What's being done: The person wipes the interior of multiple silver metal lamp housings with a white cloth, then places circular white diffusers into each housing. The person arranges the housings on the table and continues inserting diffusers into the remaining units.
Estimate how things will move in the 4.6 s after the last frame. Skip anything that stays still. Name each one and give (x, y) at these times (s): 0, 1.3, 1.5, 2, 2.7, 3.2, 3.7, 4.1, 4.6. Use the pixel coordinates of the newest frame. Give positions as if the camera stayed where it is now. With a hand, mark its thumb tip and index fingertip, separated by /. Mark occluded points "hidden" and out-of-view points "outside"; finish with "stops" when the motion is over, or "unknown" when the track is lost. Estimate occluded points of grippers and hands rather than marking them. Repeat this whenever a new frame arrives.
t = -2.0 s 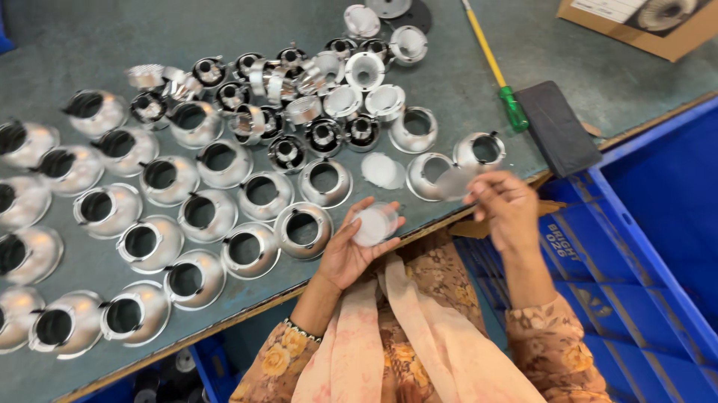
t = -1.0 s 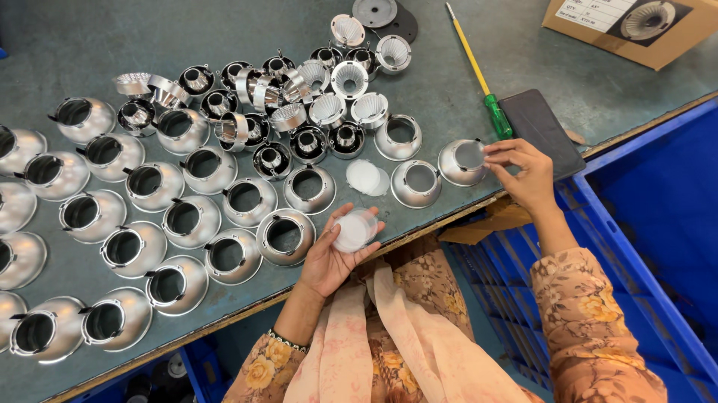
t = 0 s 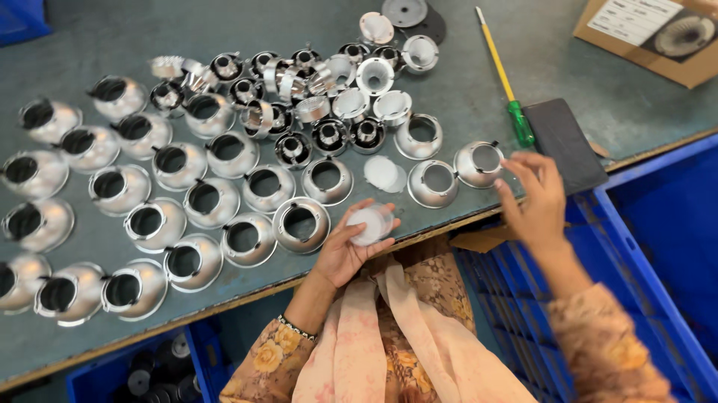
translucent diffuser disc: hidden (438, 120) (430, 120) (424, 123) (423, 128) (414, 134) stops
translucent diffuser disc: hidden hidden hidden hidden hidden (384, 224) (339, 152) (331, 172) (332, 176)
left hand: (362, 221)/(371, 199) (369, 225)/(373, 208) (369, 225)/(372, 208) (368, 225)/(371, 208) (368, 226)/(372, 209) (368, 226)/(371, 208) (372, 232)/(376, 212) stops
right hand: (498, 182)/(503, 163) (454, 115)/(452, 106) (446, 110)/(448, 105) (440, 114)/(439, 109) (455, 133)/(432, 126) (395, 228)/(394, 216) (357, 157)/(360, 147) (348, 172)/(349, 169) (350, 179)/(349, 173)

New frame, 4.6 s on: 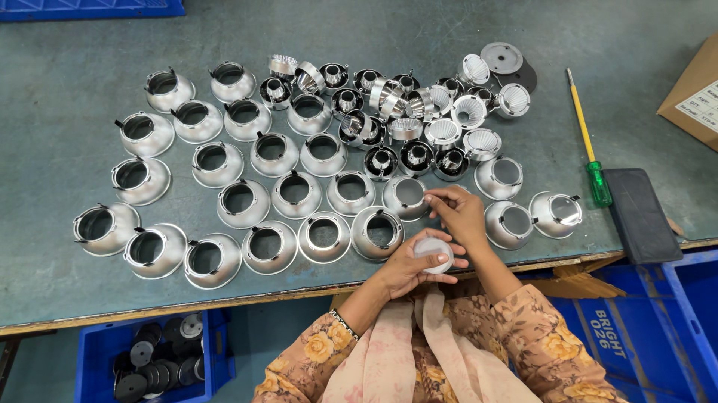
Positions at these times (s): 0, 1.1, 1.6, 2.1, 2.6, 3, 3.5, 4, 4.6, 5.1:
stack of white diffuser discs: (433, 254) (393, 310) (271, 288) (252, 273) (152, 296) (154, 255) (376, 299) (409, 304) (428, 293) (431, 293)
silver lamp housing: (378, 233) (359, 225) (340, 221) (369, 224) (418, 236) (420, 243) stops
silver lamp housing: (212, 261) (212, 261) (212, 261) (212, 261) (175, 258) (186, 211) stops
left hand: (442, 254)/(447, 239) (402, 313)/(403, 293) (280, 280)/(275, 261) (255, 271)/(265, 249) (144, 286)/(141, 274) (148, 245)/(141, 234) (373, 298)/(383, 271) (421, 301)/(420, 286) (428, 291)/(433, 273) (436, 293)/(439, 274)
right hand: (428, 198)/(427, 193) (371, 256)/(350, 222) (351, 251)/(333, 213) (377, 256)/(366, 221) (414, 271)/(412, 227) (415, 275)/(417, 242) (408, 302)/(409, 272) (436, 305)/(435, 298) (450, 302)/(449, 293) (454, 296)/(452, 291)

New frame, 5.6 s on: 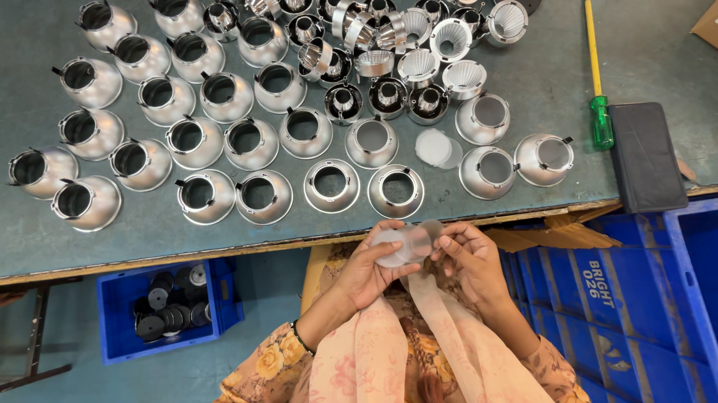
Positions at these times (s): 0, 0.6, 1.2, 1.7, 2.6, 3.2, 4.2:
stack of white diffuser discs: (392, 247) (372, 247) (368, 241) (371, 239) (347, 243) (334, 239) (332, 240)
translucent diffuser disc: (423, 240) (400, 192) (394, 192) (400, 194) (391, 192) stops
translucent diffuser disc: hidden hidden hidden hidden (379, 223) (335, 179) (332, 175)
left hand: (396, 241)/(401, 223) (380, 249)/(375, 207) (376, 241)/(372, 199) (378, 240)/(375, 203) (359, 238)/(356, 225) (343, 233)/(329, 201) (342, 233)/(329, 200)
right hand: (446, 240)/(444, 235) (423, 201)/(424, 200) (418, 201)/(412, 199) (426, 210)/(415, 199) (393, 236)/(392, 231) (337, 166)/(332, 160) (328, 157)/(322, 153)

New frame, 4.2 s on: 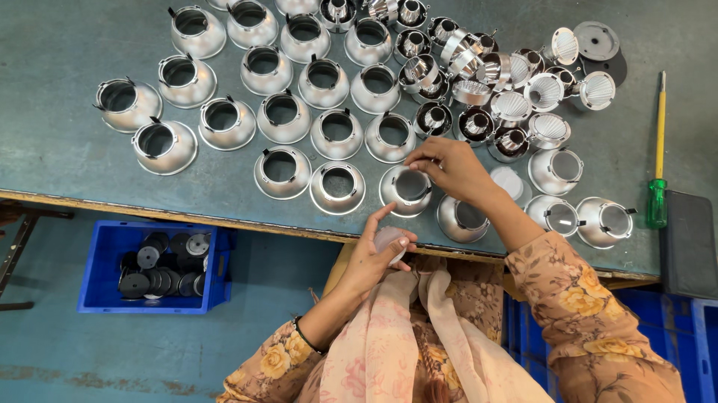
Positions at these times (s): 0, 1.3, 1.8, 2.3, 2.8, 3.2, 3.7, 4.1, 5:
stack of white diffuser discs: (389, 243) (390, 242) (390, 242) (389, 243) (390, 244) (391, 252) (366, 254) (342, 243) (337, 239)
translucent diffuser disc: hidden hidden hidden hidden hidden (414, 245) (414, 208) (347, 168) (343, 177)
left hand: (405, 239)/(394, 204) (405, 238)/(395, 202) (406, 239)/(395, 203) (404, 239)/(392, 204) (393, 243)/(403, 219) (406, 253)/(407, 238) (379, 246)/(384, 235) (350, 244)/(343, 209) (347, 240)/(326, 196)
right hand: (413, 166)/(408, 161) (415, 170)/(411, 163) (429, 165)/(420, 157) (439, 208)/(416, 189) (428, 228)/(415, 205) (424, 240)/(421, 227) (430, 205)/(426, 192) (359, 162)/(359, 152) (353, 169)/(356, 161)

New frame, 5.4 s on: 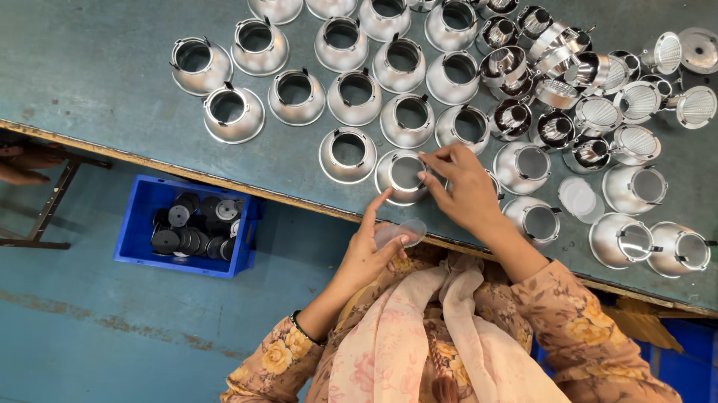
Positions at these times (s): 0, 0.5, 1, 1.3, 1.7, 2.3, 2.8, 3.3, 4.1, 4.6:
stack of white diffuser discs: (394, 236) (395, 235) (388, 237) (396, 236) (395, 215) (383, 220) (433, 160) (408, 170) (372, 215) (380, 226)
translucent diffuser disc: hidden hidden (414, 238) (440, 225) (481, 129) (469, 124) stops
left hand: (406, 238)/(385, 188) (407, 238)/(388, 189) (405, 234)/(402, 225) (416, 234)/(413, 227) (417, 212)/(417, 205) (403, 216)/(404, 210) (441, 160)/(452, 142) (423, 165)/(426, 153) (368, 214)/(379, 188) (391, 217)/(394, 203)
right hand: (421, 178)/(421, 155) (417, 202)/(424, 168) (427, 228)/(423, 205) (456, 216)/(453, 203) (501, 127)/(499, 119) (487, 118)/(486, 112) (488, 118)/(487, 110) (492, 139)/(478, 129) (431, 180)/(427, 160) (422, 197)/(417, 170)

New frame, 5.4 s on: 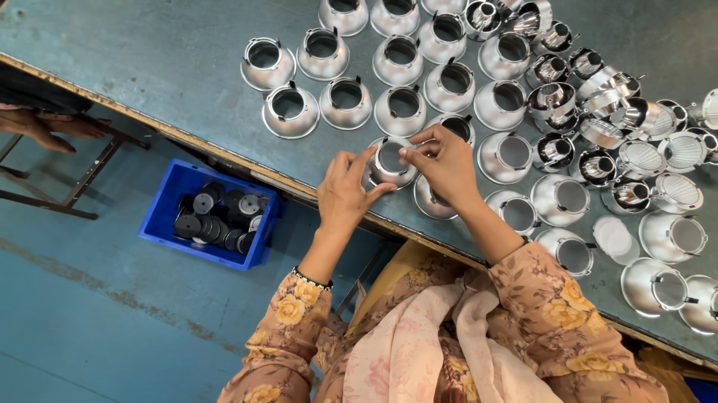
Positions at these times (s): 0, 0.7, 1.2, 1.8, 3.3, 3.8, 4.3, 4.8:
stack of white diffuser discs: hidden hidden (351, 174) (347, 164) (351, 164) (351, 155) (376, 187) (405, 225)
translucent diffuser disc: (394, 154) (394, 157) (390, 157) (388, 155) (389, 154) (386, 155) (384, 157) (407, 163)
silver lamp housing: (390, 163) (391, 164) (387, 163) (385, 161) (387, 160) (384, 160) (382, 164) (407, 171)
left hand: (394, 189)/(374, 146) (397, 190)/(374, 150) (376, 169)/(363, 158) (367, 158)/(363, 165) (372, 161)/(359, 164) (370, 161)/(359, 161) (370, 157)/(368, 142) (413, 207)/(421, 209)
right hand: (404, 151)/(414, 143) (404, 162)/(404, 149) (410, 168)/(412, 146) (395, 184)/(407, 127) (394, 181)/(392, 151) (394, 181)/(392, 154) (394, 186)/(391, 160) (571, 327)/(575, 317)

